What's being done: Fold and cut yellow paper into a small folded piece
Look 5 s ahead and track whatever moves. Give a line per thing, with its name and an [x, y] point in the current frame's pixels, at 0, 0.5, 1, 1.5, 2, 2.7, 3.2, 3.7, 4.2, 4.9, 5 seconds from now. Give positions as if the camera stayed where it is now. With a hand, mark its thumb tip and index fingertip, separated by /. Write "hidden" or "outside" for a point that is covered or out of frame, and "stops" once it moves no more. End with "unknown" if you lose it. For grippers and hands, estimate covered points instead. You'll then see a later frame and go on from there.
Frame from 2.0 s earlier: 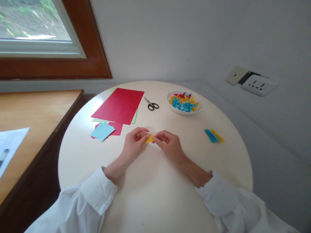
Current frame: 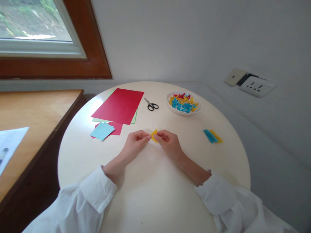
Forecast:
small yellow folded paper: [154, 136] [154, 135] [153, 134] [153, 136] [154, 136] [154, 138] [151, 135] [154, 142] [156, 138] [154, 136] [154, 135]
right hand: [154, 136]/[153, 137] [153, 136]/[153, 138] [152, 137]/[154, 140] [152, 138]/[153, 141] [155, 137]/[154, 139] [155, 135]/[156, 138] [156, 135]/[156, 139] [153, 137]/[153, 138] [157, 134]/[158, 136] [157, 135]/[157, 131] [156, 135]/[156, 132]

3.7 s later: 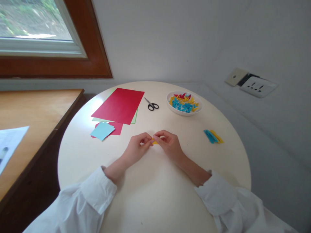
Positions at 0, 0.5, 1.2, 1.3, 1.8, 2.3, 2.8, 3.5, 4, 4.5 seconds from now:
small yellow folded paper: [155, 142] [156, 138] [154, 136] stops
left hand: [154, 141]/[151, 145] [154, 141]/[154, 145] [153, 140]/[152, 134] [152, 139]/[152, 137] [151, 137]/[151, 136] [151, 137]/[151, 136] [151, 137]/[151, 136] [149, 136]/[150, 138] [150, 137]/[151, 138] [152, 139]/[153, 139]
right hand: [154, 137]/[154, 138] [157, 134]/[158, 137] [157, 135]/[157, 131] [157, 135]/[156, 132] [154, 137]/[153, 133] [154, 138]/[154, 133] [154, 137]/[154, 133] [153, 138]/[153, 134] [155, 136]/[154, 134] [156, 134]/[156, 136]

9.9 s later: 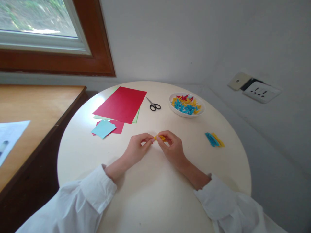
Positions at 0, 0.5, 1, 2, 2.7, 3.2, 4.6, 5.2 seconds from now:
small yellow folded paper: [158, 138] [158, 138] [158, 138] [155, 136] [152, 137] [150, 138] stops
left hand: [155, 140]/[156, 143] [155, 140]/[155, 143] [154, 141]/[157, 143] [153, 138]/[153, 141] [153, 137]/[150, 142] [153, 139]/[154, 138] [150, 140]/[150, 139] [153, 137]/[150, 139]

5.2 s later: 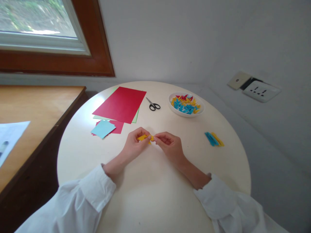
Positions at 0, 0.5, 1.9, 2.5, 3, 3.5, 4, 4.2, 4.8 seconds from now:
small yellow folded paper: [147, 138] [147, 138] [147, 138] [147, 138] [148, 138] [151, 135] [153, 134] [153, 132] [154, 130]
left hand: [152, 136]/[149, 138] [151, 136]/[148, 138] [150, 137]/[147, 138] [149, 136]/[146, 136] [149, 137]/[147, 137] [150, 135]/[149, 132] [151, 137]/[151, 138] [151, 136]/[152, 137] [154, 133]/[150, 133]
right hand: [154, 139]/[154, 139] [154, 139]/[154, 140] [153, 139]/[156, 135] [154, 138]/[156, 135] [154, 139]/[156, 134] [156, 138]/[157, 133] [155, 136]/[155, 135] [156, 135]/[155, 133] [157, 132]/[156, 129]

